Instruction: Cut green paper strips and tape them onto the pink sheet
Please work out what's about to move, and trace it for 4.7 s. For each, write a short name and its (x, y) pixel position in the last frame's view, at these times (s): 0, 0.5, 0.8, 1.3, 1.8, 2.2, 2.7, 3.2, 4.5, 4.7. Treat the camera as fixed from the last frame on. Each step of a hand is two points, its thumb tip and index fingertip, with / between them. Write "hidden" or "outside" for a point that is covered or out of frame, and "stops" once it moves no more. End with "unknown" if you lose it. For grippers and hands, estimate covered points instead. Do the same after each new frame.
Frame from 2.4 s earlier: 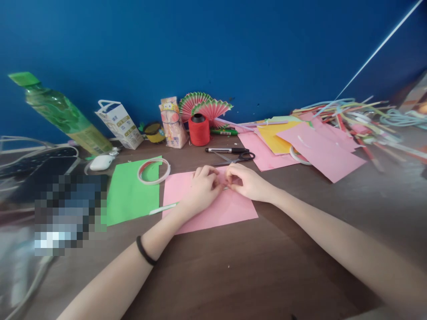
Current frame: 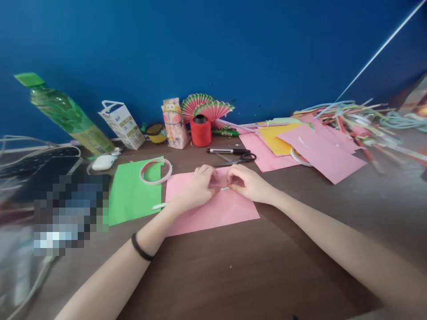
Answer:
green paper strip: (162, 205) (166, 210) (220, 188) (223, 187) (223, 190) (222, 192) (218, 183) (220, 180) (223, 183) (220, 180)
white tape backing piece: hidden hidden hidden hidden hidden hidden hidden hidden (228, 177) (231, 169)
left hand: (214, 187)/(217, 184) (214, 190)/(212, 189) (215, 190)/(215, 191) (218, 189)/(219, 194) (218, 192)/(219, 200) (220, 194)/(220, 202) (213, 185)/(214, 193) (217, 184)/(223, 186) (217, 188)/(225, 192) (216, 184)/(220, 190)
right hand: (232, 184)/(233, 185) (232, 182)/(228, 185) (235, 176)/(230, 178) (229, 185)/(229, 190) (227, 189)/(230, 195) (225, 192)/(228, 197) (233, 176)/(231, 178) (229, 181)/(223, 179) (229, 181)/(224, 184) (238, 167)/(233, 168)

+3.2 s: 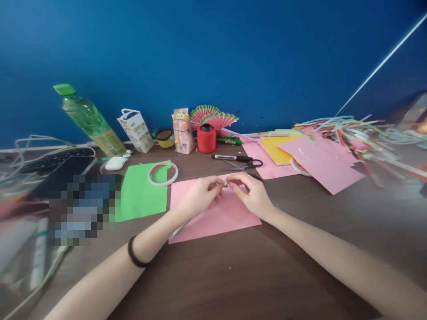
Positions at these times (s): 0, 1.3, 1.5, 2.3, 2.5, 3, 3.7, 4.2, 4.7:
green paper strip: (223, 184) (226, 187) (223, 184) (202, 204) (206, 206) (215, 184) (223, 185) (217, 177) (215, 177)
white tape backing piece: hidden (231, 182) (234, 174) (241, 169) hidden hidden hidden (239, 169) (239, 169)
left hand: (220, 188)/(226, 190) (220, 191)/(227, 195) (219, 188)/(223, 194) (216, 185)/(221, 185) (225, 189)/(225, 193) (216, 189)/(215, 195) (220, 194)/(232, 183) (220, 188)/(228, 193) (218, 194)/(223, 197)
right hand: (232, 186)/(226, 184) (232, 186)/(227, 189) (241, 173)/(236, 174) (246, 169)/(238, 164) (230, 185)/(223, 180) (241, 174)/(240, 173) (235, 182)/(227, 181) (231, 186)/(225, 188) (233, 188)/(227, 189)

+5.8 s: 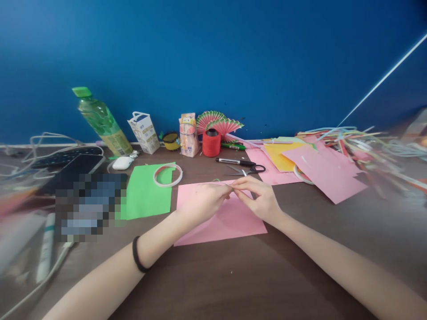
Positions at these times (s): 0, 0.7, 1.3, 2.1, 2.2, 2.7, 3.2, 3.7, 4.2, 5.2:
green paper strip: (218, 180) (219, 182) (219, 180) (219, 172) (219, 172) (229, 186) (239, 198) (239, 198) (241, 177) (235, 191)
pink paper sheet: (219, 211) (219, 211) (219, 211) (219, 211) (219, 211) (219, 211) (219, 211) (229, 217) (225, 217) (225, 217)
white tape backing piece: hidden hidden hidden (263, 163) (261, 165) (253, 172) hidden hidden hidden (253, 174)
left hand: (223, 194)/(228, 201) (225, 193)/(232, 199) (227, 194)/(231, 202) (215, 175)/(224, 179) (212, 180)/(225, 175) (219, 188)/(227, 180) (225, 185)/(226, 186) (231, 218)/(233, 197) (223, 192)/(225, 191) (223, 188)/(229, 192)
right hand: (238, 191)/(233, 191) (240, 189)/(235, 191) (239, 190)/(234, 192) (269, 162)/(264, 165) (269, 162)/(263, 167) (256, 175)/(247, 169) (238, 189)/(240, 189) (241, 180)/(243, 179) (241, 177)/(238, 178) (238, 194)/(231, 195)

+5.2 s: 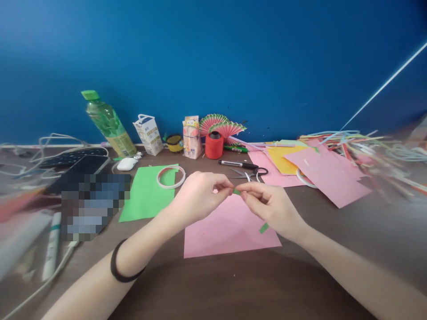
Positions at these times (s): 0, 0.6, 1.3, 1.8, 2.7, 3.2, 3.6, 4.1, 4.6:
green paper strip: (239, 193) (237, 189) (274, 182) (260, 175) (218, 177) (217, 178) (221, 180) (222, 175) (222, 175)
white tape backing piece: hidden (227, 183) (238, 164) (245, 164) hidden hidden hidden hidden hidden
left hand: (227, 190)/(233, 194) (222, 181)/(225, 186) (231, 164)/(233, 166) (241, 163)/(249, 168) (199, 182)/(197, 192) (197, 187)/(201, 186) (196, 174)/(203, 177) (195, 184)/(201, 179) (197, 185)/(198, 183)
right hand: (242, 196)/(234, 197) (243, 192)/(235, 191) (280, 156)/(272, 156) (262, 168)/(254, 169) (243, 177)/(239, 178) (243, 173)/(236, 170) (244, 169)/(240, 168) (248, 166)/(247, 165) (249, 169)/(248, 168)

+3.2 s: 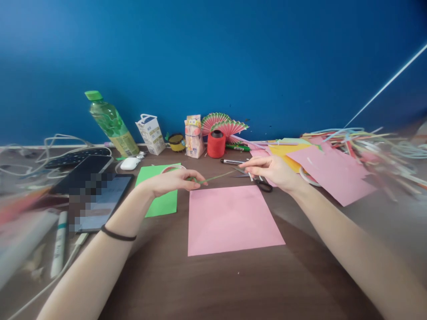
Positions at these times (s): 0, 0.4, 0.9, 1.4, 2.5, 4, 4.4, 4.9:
green paper strip: (220, 176) (224, 178) (224, 174) (225, 174) (223, 185) (217, 191) stops
left hand: (201, 186)/(204, 185) (199, 173)/(206, 175) (198, 182)/(204, 177) (200, 183)/(201, 182) (194, 191)/(199, 190) (188, 194)/(186, 197) (187, 196)/(184, 200) (186, 195)/(183, 199)
right hand: (246, 171)/(239, 168) (247, 167)/(243, 166) (251, 164)/(250, 163) (252, 168)/(251, 166) (250, 184)/(255, 185) (239, 187)/(252, 190) (238, 191)/(251, 192) (238, 190)/(250, 192)

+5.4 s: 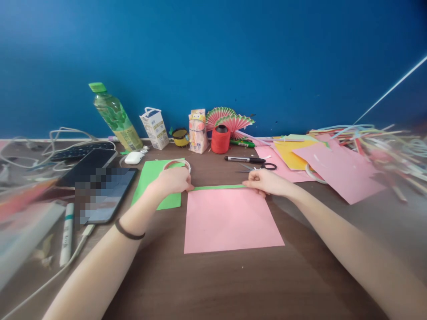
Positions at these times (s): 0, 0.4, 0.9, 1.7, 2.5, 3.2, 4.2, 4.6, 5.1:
left hand: (191, 189)/(187, 193) (191, 189)/(187, 190) (192, 189)/(187, 190) (190, 186)/(187, 191) (191, 184)/(187, 188) (188, 181)/(182, 184) (201, 184)/(197, 186) stops
right hand: (242, 184)/(254, 186) (242, 185)/(254, 186) (242, 184)/(252, 185) (243, 184)/(252, 185) (241, 183)/(252, 185) (242, 183)/(253, 185) (242, 185)/(253, 184) (243, 184)/(253, 184) (244, 176)/(252, 179)

